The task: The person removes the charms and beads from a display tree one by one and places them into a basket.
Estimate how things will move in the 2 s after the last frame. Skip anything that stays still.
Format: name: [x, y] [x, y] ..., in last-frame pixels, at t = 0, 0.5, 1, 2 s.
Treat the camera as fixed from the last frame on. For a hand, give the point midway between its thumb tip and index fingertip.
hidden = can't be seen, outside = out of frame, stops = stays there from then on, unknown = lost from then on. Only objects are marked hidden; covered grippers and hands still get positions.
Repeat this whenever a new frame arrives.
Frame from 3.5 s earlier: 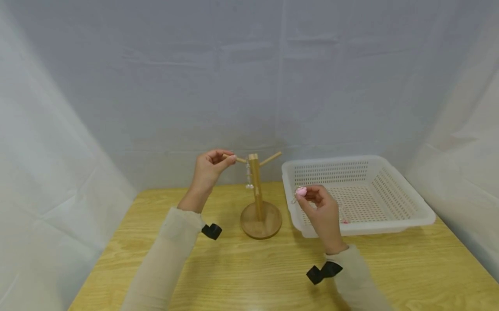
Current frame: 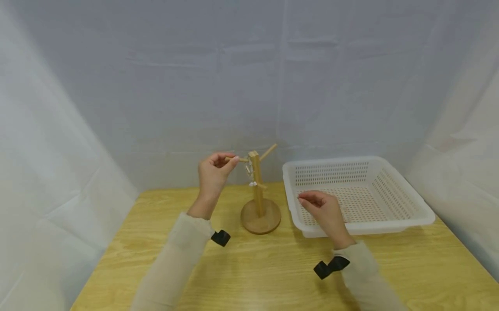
left hand: [232, 157] [232, 159] [233, 161] [240, 167]
right hand: [291, 197] [279, 196] [272, 190] [265, 183]

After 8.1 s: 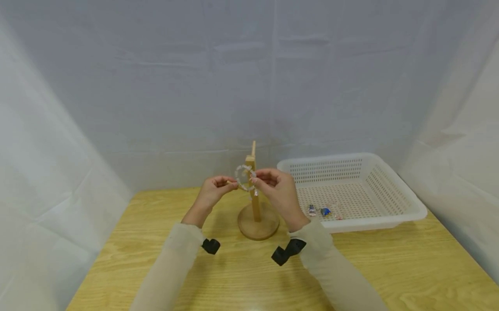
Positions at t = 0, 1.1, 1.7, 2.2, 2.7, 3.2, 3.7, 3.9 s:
clear bead bracelet: [245, 178] [244, 181] [245, 184] [253, 194] [267, 199] [283, 199] [300, 189] [308, 186]
right hand: [246, 177] [246, 180] [247, 182] [256, 191] [268, 196] [284, 196] [300, 189] [307, 185]

